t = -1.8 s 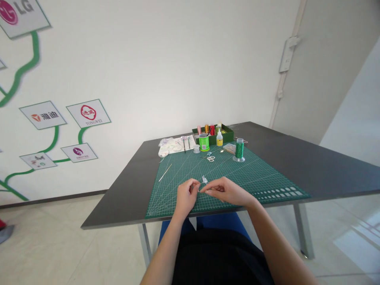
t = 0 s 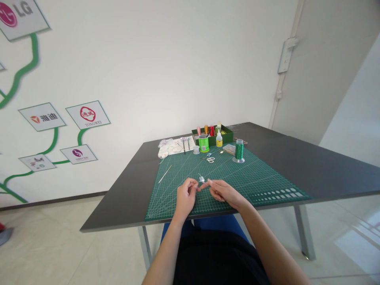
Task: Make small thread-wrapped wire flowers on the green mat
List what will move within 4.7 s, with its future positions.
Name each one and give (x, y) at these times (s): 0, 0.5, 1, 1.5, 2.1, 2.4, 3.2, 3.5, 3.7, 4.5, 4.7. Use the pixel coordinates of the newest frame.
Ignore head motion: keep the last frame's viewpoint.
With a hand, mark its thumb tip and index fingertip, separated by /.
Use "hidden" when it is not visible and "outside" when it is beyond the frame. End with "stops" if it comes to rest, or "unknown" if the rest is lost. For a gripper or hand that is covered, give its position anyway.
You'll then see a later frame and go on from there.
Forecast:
pale blue wire flower: (202, 180) (202, 180) (198, 178) (196, 178) (196, 178) (196, 177) (194, 178) (194, 178) (190, 176) (205, 184) (211, 189)
left hand: (198, 184)/(198, 187) (197, 184)/(199, 185) (195, 181)/(195, 183) (193, 183)/(194, 183) (193, 183)/(194, 183) (193, 183)/(193, 183) (193, 183)/(193, 183) (193, 183)/(193, 183) (189, 182)/(189, 182) (201, 189)/(203, 191) (204, 192)/(207, 194)
right hand: (207, 181)/(201, 190) (207, 185)/(201, 190) (209, 186)/(200, 183) (209, 190)/(200, 186) (209, 190)/(199, 185) (208, 190)/(199, 185) (207, 193)/(198, 187) (206, 193)/(198, 187) (206, 194)/(197, 191) (216, 195)/(205, 198) (213, 186)/(203, 189)

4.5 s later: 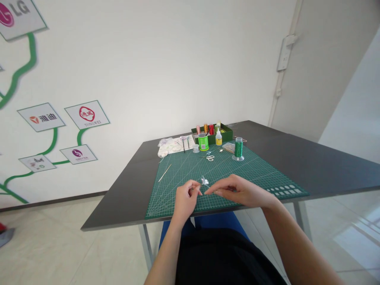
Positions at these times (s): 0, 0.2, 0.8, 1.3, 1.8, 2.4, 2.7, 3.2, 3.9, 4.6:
pale blue wire flower: (205, 182) (210, 187) (214, 191) (201, 178) (201, 178) (209, 183) (212, 185) (215, 188) (201, 176) (192, 175)
left hand: (201, 187)/(202, 189) (204, 189)/(207, 192) (207, 195)/(210, 198) (192, 186)/(196, 186) (190, 185)/(193, 186) (195, 189)/(202, 189) (199, 190)/(204, 191) (201, 191)/(206, 194) (194, 186)/(196, 186) (190, 183)/(192, 187)
right hand: (215, 192)/(205, 196) (212, 183)/(203, 187) (206, 171)/(198, 173) (209, 188)/(200, 190) (215, 207)/(203, 206) (221, 203)/(208, 205) (214, 181)/(202, 180) (209, 169)/(199, 168) (210, 191)/(199, 192) (216, 195)/(203, 192)

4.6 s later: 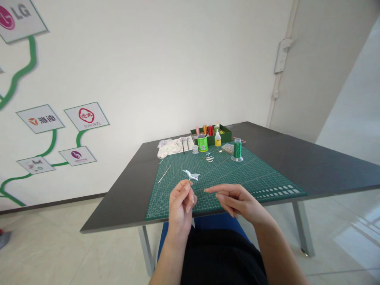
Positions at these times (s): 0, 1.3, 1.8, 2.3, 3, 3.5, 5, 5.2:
pale blue wire flower: (192, 176) (201, 185) (199, 182) (202, 181) (201, 181) (201, 180) (203, 183) (205, 185)
left hand: (190, 183)/(192, 187) (197, 198)/(199, 195) (196, 193)/(196, 192) (198, 190)/(200, 191) (201, 189)/(202, 192) (200, 190)/(201, 193) (202, 192)/(199, 195) (203, 192)/(200, 193)
right hand: (216, 195)/(203, 192) (197, 198)/(190, 188) (202, 195)/(195, 192) (206, 192)/(197, 189) (206, 193)/(198, 187) (206, 195)/(197, 188) (209, 196)/(200, 191) (210, 196)/(201, 193)

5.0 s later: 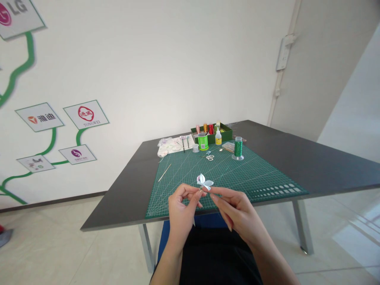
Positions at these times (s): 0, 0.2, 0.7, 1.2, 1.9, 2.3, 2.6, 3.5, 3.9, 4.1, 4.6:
pale blue wire flower: (204, 182) (206, 183) (205, 181) (210, 185) (219, 190) (216, 183) (215, 179) (213, 177) (218, 181) (218, 180) (213, 175)
left hand: (202, 191)/(200, 194) (204, 191)/(201, 192) (197, 188)/(200, 189) (199, 191)/(203, 191) (206, 194)/(212, 194) (202, 192)/(210, 191) (199, 187)/(206, 183) (199, 187)/(205, 186) (203, 190)/(210, 188) (203, 190)/(210, 187) (202, 182)/(206, 184)
right hand: (210, 195)/(200, 190) (211, 195)/(201, 192) (213, 202)/(202, 197) (220, 216)/(203, 212) (212, 173)/(201, 175) (213, 185)/(204, 187) (216, 193)/(206, 196) (226, 206)/(217, 212) (219, 175)/(207, 177) (215, 167)/(204, 169) (212, 182)/(204, 183)

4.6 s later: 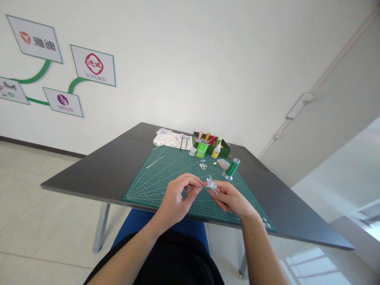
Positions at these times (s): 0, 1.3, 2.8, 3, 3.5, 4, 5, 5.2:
pale blue wire flower: (211, 185) (200, 172) (203, 154) (205, 154) (202, 162) (204, 169) (210, 180) (210, 178)
left hand: (201, 188)/(203, 191) (195, 177)/(195, 178) (198, 157)/(198, 160) (200, 158)/(200, 160) (196, 164)/(197, 166) (199, 170)/(199, 172) (205, 177)/(204, 180) (205, 175)/(204, 179)
right hand: (207, 191)/(196, 188) (222, 190)/(218, 184) (202, 165)/(198, 162) (204, 166)/(199, 162) (208, 168)/(200, 172) (213, 164)/(205, 169) (211, 169)/(203, 168) (209, 171)/(201, 170)

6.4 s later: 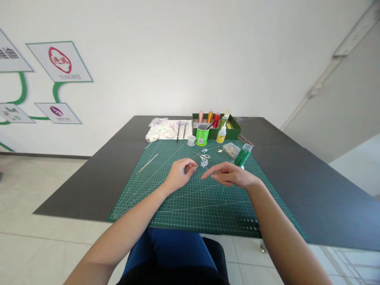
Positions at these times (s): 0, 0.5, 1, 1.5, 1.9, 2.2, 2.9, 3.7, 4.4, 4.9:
pale blue wire flower: (204, 163) (226, 167) (238, 165) (228, 168) (228, 167) (227, 166) (223, 165) (220, 159) stops
left hand: (196, 168)/(197, 169) (217, 169)/(219, 170) (228, 164)/(230, 166) (222, 168)/(221, 170) (222, 168)/(220, 169) (221, 167)/(217, 169) (219, 165)/(217, 165) (218, 164)/(214, 162) stops
right hand: (212, 177)/(203, 179) (227, 160)/(214, 157) (238, 163)/(223, 157) (236, 168)/(220, 163) (233, 171)/(219, 168) (235, 172)/(219, 164) (234, 174)/(219, 168) (229, 167)/(224, 164) (223, 172)/(215, 163) (224, 170)/(213, 168)

